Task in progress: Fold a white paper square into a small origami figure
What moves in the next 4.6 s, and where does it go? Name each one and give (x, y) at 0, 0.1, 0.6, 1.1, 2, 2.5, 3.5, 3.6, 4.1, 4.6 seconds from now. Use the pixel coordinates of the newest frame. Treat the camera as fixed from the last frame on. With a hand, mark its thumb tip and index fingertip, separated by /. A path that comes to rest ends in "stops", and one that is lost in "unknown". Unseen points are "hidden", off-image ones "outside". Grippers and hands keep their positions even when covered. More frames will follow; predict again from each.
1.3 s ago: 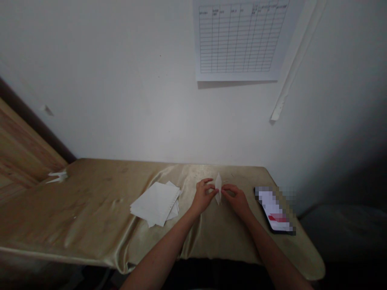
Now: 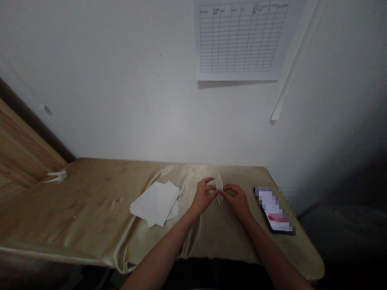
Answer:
folded white origami paper: (220, 188) (220, 189) (219, 188) (220, 189) (218, 197) stops
left hand: (218, 191)/(218, 191) (219, 192)/(219, 190) (217, 190)/(218, 190) (217, 191)/(217, 192) (216, 197)/(214, 196) (219, 198)/(219, 194) (218, 198)/(217, 185) (218, 198)/(218, 185) (218, 196)/(217, 185) (220, 202)/(217, 185)

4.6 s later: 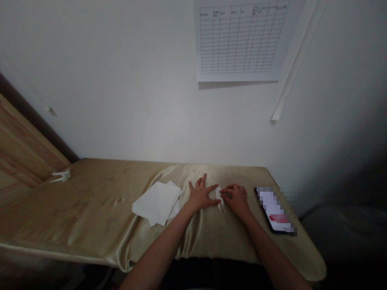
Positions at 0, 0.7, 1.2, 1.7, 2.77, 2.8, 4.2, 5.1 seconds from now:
left hand: (221, 203)/(218, 185) (221, 213)/(217, 185) (219, 202)/(219, 191) (217, 195)/(215, 195) (219, 198)/(219, 196) (219, 199)/(219, 196) (224, 206)/(226, 198) (216, 194)/(220, 187)
right hand: (222, 195)/(221, 192) (223, 194)/(221, 192) (222, 201)/(221, 192) (229, 193)/(231, 195) (232, 195)/(233, 196) (232, 195)/(233, 196) (230, 195)/(233, 193) (218, 202)/(226, 192)

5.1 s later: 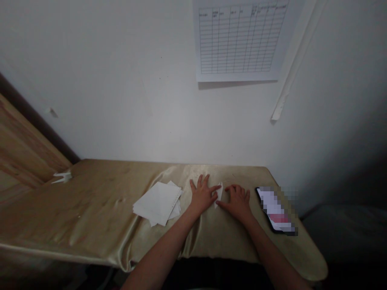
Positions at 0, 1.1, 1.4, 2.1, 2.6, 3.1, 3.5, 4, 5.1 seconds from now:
left hand: (217, 194)/(220, 186) (211, 193)/(213, 190) (211, 193)/(212, 191) (212, 194)/(212, 194) (212, 199)/(214, 193) (212, 198)/(215, 194) (211, 198)/(213, 193) (211, 197)/(211, 193) (219, 204)/(219, 194)
right hand: (218, 202)/(226, 191) (224, 198)/(222, 193) (226, 195)/(222, 195) (226, 198)/(216, 194) (226, 198)/(217, 194) (226, 198)/(216, 194) (227, 198)/(217, 194) (227, 198)/(217, 194) (228, 194)/(223, 192)

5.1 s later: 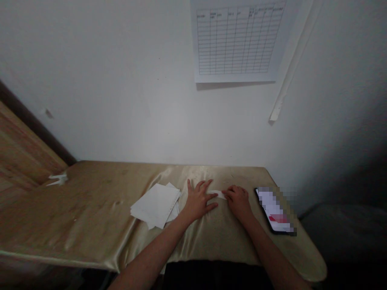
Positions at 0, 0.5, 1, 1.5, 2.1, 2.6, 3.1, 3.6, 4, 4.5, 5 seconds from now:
folded white origami paper: (218, 194) (219, 194) (218, 194) (218, 194) (218, 194) (218, 194) (218, 197) (215, 203) stops
left hand: (218, 205)/(218, 195) (216, 202)/(214, 192) (211, 196)/(211, 191) (211, 197)/(212, 193) (211, 197)/(212, 192) (210, 195)/(212, 191) (210, 194)/(209, 184) (212, 197)/(214, 191) (213, 198)/(213, 192) (213, 214)/(213, 192) (214, 220)/(213, 191)
right hand: (227, 195)/(222, 193) (226, 195)/(223, 194) (226, 196)/(223, 194) (226, 195)/(223, 194) (226, 195)/(223, 195) (226, 195)/(223, 195) (221, 200)/(224, 200) (219, 204)/(220, 204) (218, 200)/(216, 198) (218, 208)/(218, 197) (217, 215)/(217, 197)

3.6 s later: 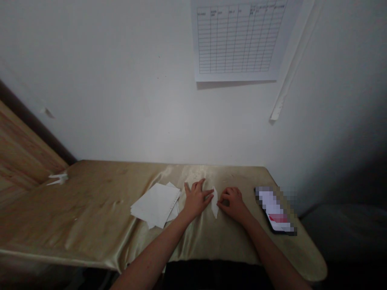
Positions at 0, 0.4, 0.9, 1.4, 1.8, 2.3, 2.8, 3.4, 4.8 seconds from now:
left hand: (212, 197)/(214, 191) (213, 198)/(213, 191) (214, 213)/(213, 191) (214, 219)/(213, 190) (212, 209)/(212, 192) (213, 207)/(214, 202) (211, 203)/(212, 201) (212, 201)/(211, 200) (212, 200)/(211, 197)
right hand: (219, 203)/(220, 204) (218, 200)/(217, 197) (218, 208)/(218, 197) (217, 215)/(217, 196) (222, 204)/(216, 198) (220, 204)/(216, 199) (219, 203)/(215, 201) (219, 198)/(218, 198) (217, 197)/(219, 197)

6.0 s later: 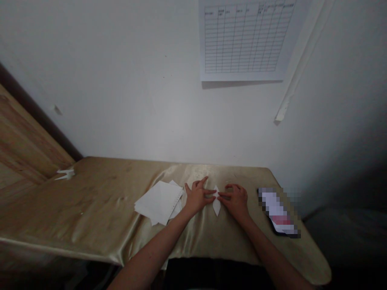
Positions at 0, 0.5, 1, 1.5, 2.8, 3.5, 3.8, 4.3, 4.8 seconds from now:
folded white origami paper: (216, 201) (217, 201) (216, 202) (219, 200) (226, 190) (222, 193) (223, 197) (222, 199) (222, 201)
left hand: (215, 199)/(216, 192) (215, 199)/(216, 188) (215, 199)/(215, 187) (214, 198)/(215, 183) (212, 191)/(212, 180) (215, 195)/(217, 191) (217, 198)/(219, 193) stops
right hand: (220, 196)/(220, 194) (220, 198)/(217, 189) (220, 198)/(218, 187) (222, 196)/(220, 192) (229, 191)/(228, 192) (223, 194)/(222, 197) stops

